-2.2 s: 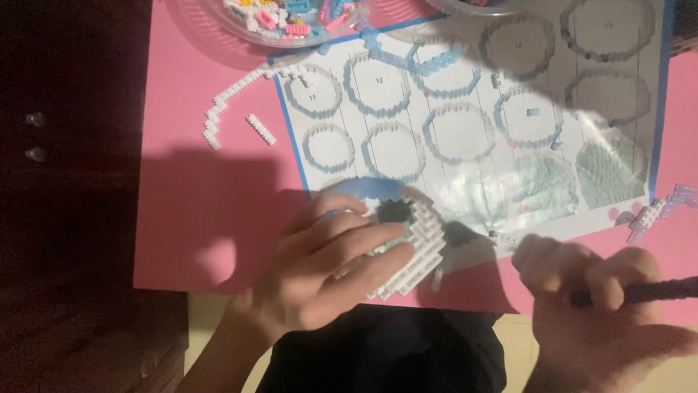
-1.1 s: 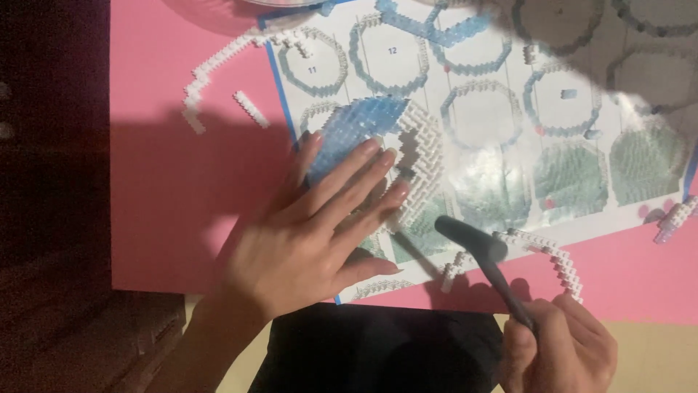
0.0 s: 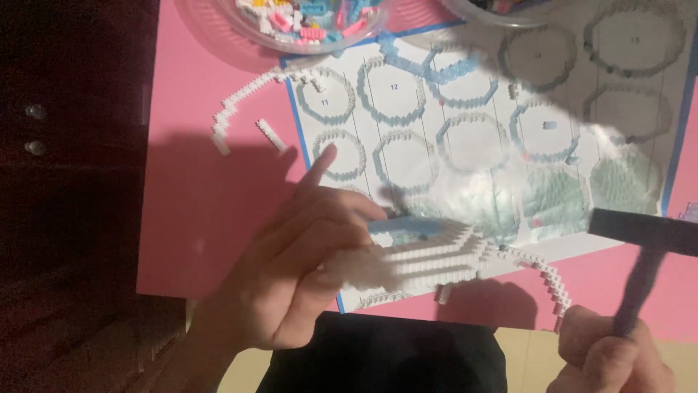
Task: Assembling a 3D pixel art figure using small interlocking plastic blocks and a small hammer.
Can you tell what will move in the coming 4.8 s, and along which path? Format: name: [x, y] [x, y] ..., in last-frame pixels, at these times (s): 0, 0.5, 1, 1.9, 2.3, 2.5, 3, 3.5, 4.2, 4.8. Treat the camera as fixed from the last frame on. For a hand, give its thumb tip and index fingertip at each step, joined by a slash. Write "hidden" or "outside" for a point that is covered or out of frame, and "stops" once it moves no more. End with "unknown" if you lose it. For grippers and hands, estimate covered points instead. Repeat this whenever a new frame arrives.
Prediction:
blue and white block ring assembly: [404, 253] [434, 281] [375, 193] [379, 188] [416, 242] [451, 275] [460, 313] [451, 346] [454, 349] [438, 326]
small black hammer: [638, 286] [623, 295] [475, 288] [528, 336] [608, 302] [612, 294] outside outside outside [689, 323]
left hand: [335, 262]/[367, 252] [366, 305]/[383, 283] [384, 250]/[369, 219] [384, 262]/[375, 210] [390, 301]/[391, 254] [392, 334]/[405, 280] [407, 360]/[420, 311] outside/[435, 343] [429, 347]/[439, 346] [414, 294]/[436, 323]
right hand: [609, 346]/[565, 367] [619, 339]/[562, 362] [503, 328]/[491, 331] [530, 353]/[518, 356] [596, 358]/[560, 386] [610, 340]/[555, 371] [535, 366]/[640, 343] [486, 374]/[582, 349] [487, 360]/[579, 333] [466, 375]/[580, 331]

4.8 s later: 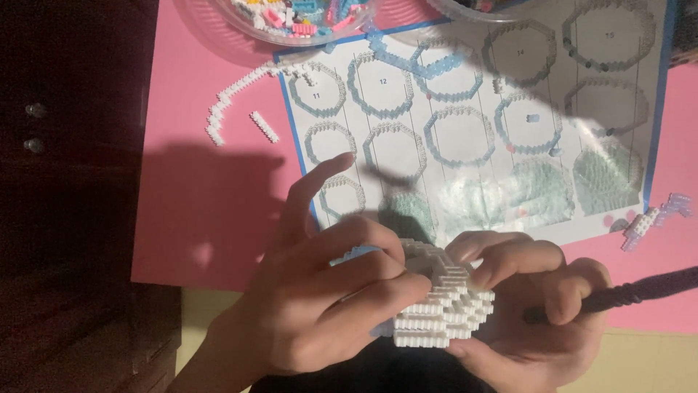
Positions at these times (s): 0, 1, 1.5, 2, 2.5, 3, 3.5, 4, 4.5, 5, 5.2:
blue and white block ring assembly: [420, 297] [423, 323] [432, 324] [451, 322] [410, 307] [410, 321] [396, 285] [352, 210] stops
small black hammer: [654, 287] [658, 345] [655, 324] [679, 286] [680, 246] [687, 272] [668, 224] [486, 202] [438, 205] [487, 260] [505, 266]
left hand: [395, 260]/[416, 289] [406, 269]/[444, 292] [406, 271]/[432, 306] [437, 314]/[419, 294] [432, 322]/[427, 296] [444, 351]/[438, 306] [393, 267]/[391, 250] [347, 156]/[336, 154] [377, 250]/[342, 153] stops
right hand: [450, 350]/[555, 299] [432, 362]/[545, 357] [448, 367]/[544, 339] [504, 339]/[581, 319] [461, 344]/[542, 302] [450, 355]/[542, 326] [452, 289]/[529, 280] [518, 263]/[502, 298] [473, 256]/[476, 267] [455, 272]/[471, 286] [495, 272]/[495, 290]

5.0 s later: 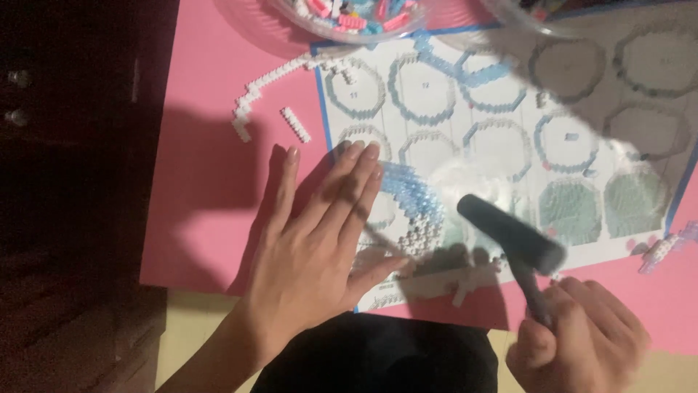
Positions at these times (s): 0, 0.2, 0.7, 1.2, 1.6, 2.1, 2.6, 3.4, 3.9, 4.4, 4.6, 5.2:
blue and white block ring assembly: [387, 215] [387, 219] [384, 216] [386, 221] [450, 289] [464, 298] [465, 308] [484, 335] [469, 333] [454, 311] [441, 297] [394, 188]
small black hammer: [529, 286] [545, 292] [565, 285] [519, 167] [529, 160] [526, 185] outside outside outside outside outside [502, 297]
left hand: [411, 263]/[378, 160] [409, 262]/[377, 160] [412, 275]/[379, 159] [390, 208]/[385, 166] [432, 293]/[425, 288] [446, 317]/[441, 322] [451, 329]/[461, 331] [493, 379]/[481, 332] [488, 360]/[491, 333] [474, 370]/[478, 317] [467, 325]/[480, 307] [408, 280]/[419, 207]
right hand: [498, 298]/[505, 309] [536, 298]/[530, 314] [597, 316]/[564, 322] [540, 206]/[558, 238] [549, 204]/[560, 228] [560, 235]/[546, 260] [494, 357]/[606, 320] [531, 353]/[618, 330] [520, 326]/[601, 314] [506, 316]/[598, 316] [494, 314]/[587, 305] [541, 342]/[511, 346]

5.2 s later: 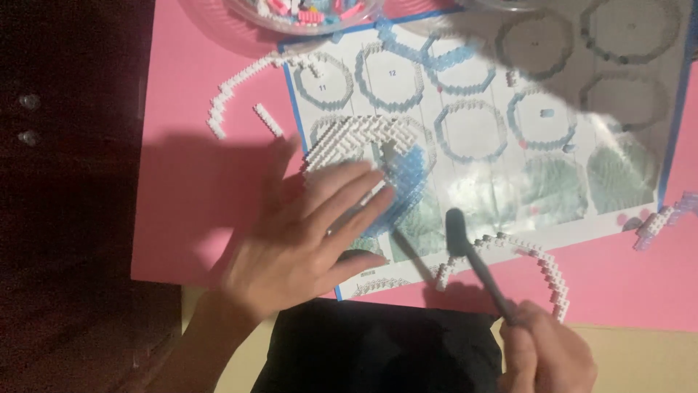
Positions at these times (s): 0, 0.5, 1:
small black hammer: [486, 279] [435, 278] [450, 291]
left hand: [388, 265]/[391, 191] [381, 242]/[403, 189] [380, 243]/[403, 185]
right hand: [525, 322]/[499, 329] [476, 322]/[466, 347] [484, 326]/[474, 365]

